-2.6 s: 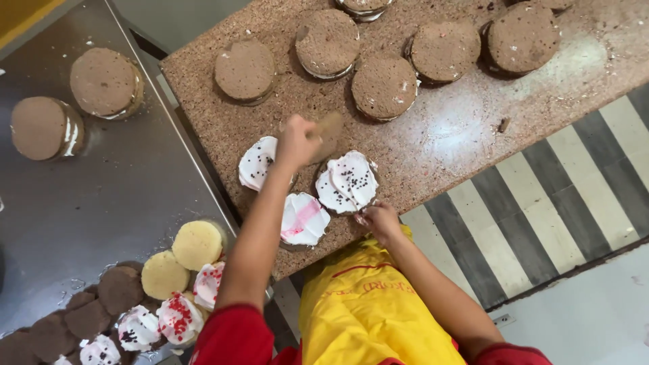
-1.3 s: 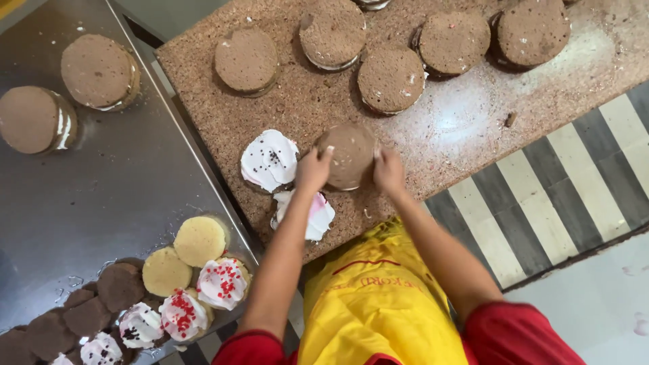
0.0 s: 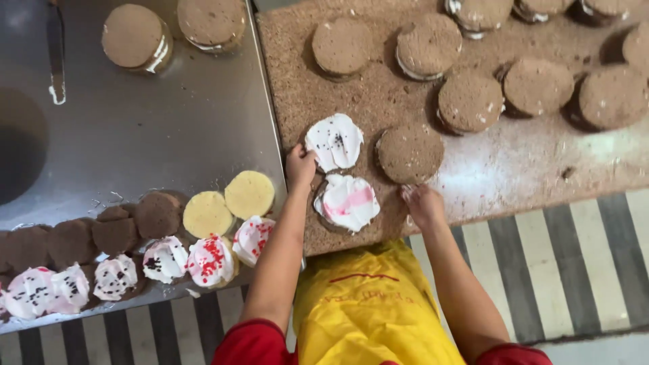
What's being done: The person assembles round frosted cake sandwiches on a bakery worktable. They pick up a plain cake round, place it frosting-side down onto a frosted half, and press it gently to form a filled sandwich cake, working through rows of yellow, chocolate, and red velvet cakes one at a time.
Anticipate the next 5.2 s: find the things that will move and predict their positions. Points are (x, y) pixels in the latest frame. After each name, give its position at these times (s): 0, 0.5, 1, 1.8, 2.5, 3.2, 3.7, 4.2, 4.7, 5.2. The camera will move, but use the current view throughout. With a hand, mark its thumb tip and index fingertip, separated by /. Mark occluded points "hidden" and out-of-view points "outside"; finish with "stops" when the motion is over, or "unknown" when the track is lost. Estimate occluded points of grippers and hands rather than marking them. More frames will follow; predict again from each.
white frosted cake layer with chocolate chips: (334, 142) (322, 146) (334, 206) (322, 189) hidden hidden hidden hidden hidden hidden
light brown cake round: hidden hidden (322, 145) (325, 146) (327, 177) (325, 178) (335, 173) (341, 160) (330, 151) (330, 151)
yellow cake round: (248, 194) (248, 194) (248, 194) (248, 194) (248, 194) (248, 194) (248, 194) (248, 194) (277, 171) (264, 175)
left hand: (316, 151)/(310, 148) (294, 150)/(292, 142) (308, 211)/(306, 196) (312, 159)/(316, 158) (315, 182)/(314, 160) (361, 197)/(359, 177) (331, 158)/(322, 146) (352, 187)/(364, 173) (287, 152)/(283, 139) (274, 178)/(266, 162)
right hand: (417, 185)/(414, 179) (348, 153)/(352, 148) (361, 215)/(366, 209) (342, 216)/(344, 212) (357, 163)/(359, 158) (312, 162)/(320, 163) (364, 192)/(362, 192) (380, 167)/(380, 164) (511, 71)/(511, 69) (360, 181)/(360, 173)

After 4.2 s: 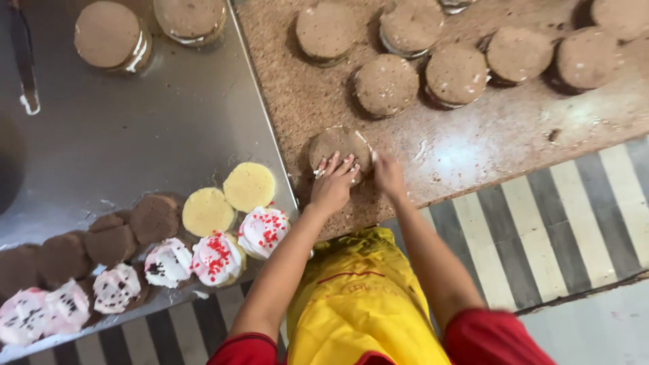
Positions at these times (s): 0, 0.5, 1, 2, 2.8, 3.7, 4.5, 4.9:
light brown cake round: (340, 152) (340, 135) stops
yellow cake round: (249, 187) (279, 168) (264, 175) (294, 212) (297, 152) (276, 108) stops
yellow cake round: (208, 212) (208, 212) (208, 212) (208, 212) (208, 212) (282, 176) (266, 224) (267, 223)
frosted yellow cake with red sprinkles: (217, 259) (217, 259) (217, 259) (217, 259) (217, 259) (279, 219) hidden hidden
left hand: (349, 182)/(359, 166) (282, 151)/(277, 139) (271, 180)/(260, 164) (297, 222)/(302, 210) (294, 170)/(297, 165) (288, 178)/(280, 152) (267, 219)/(257, 210) (267, 236)/(270, 224)
right hand: (373, 159)/(372, 157) (493, 50)/(492, 49) (357, 174)/(356, 166) (281, 189)/(283, 185) (311, 129)/(313, 127) (319, 223)/(321, 221) (293, 171)/(290, 170) (289, 211)/(291, 209)

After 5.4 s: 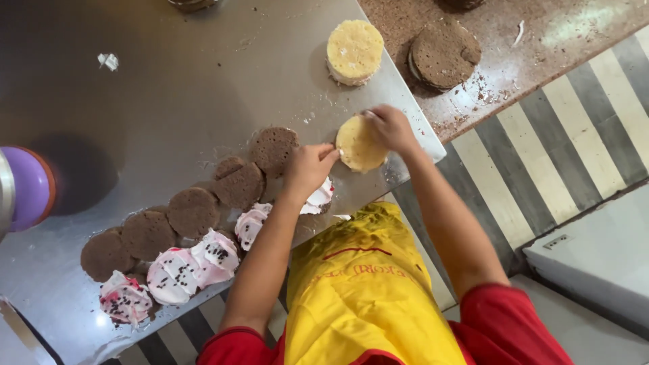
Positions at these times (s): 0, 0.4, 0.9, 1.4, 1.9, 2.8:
yellow cake round: (361, 143) (371, 133) (379, 129) stops
dark chocolate cake round: (275, 150) (275, 150) (275, 150) (274, 160) (287, 216) (266, 195)
left hand: (340, 156)/(343, 158) (377, 159)/(383, 153) (335, 111)/(332, 94) (300, 148)/(291, 134) (303, 193)/(291, 182) (317, 170)/(319, 160)
right hand: (370, 117)/(367, 115) (393, 137)/(391, 136) (389, 157)/(386, 153) (399, 159)/(393, 157) (335, 153)/(332, 148) (346, 197)/(343, 198)

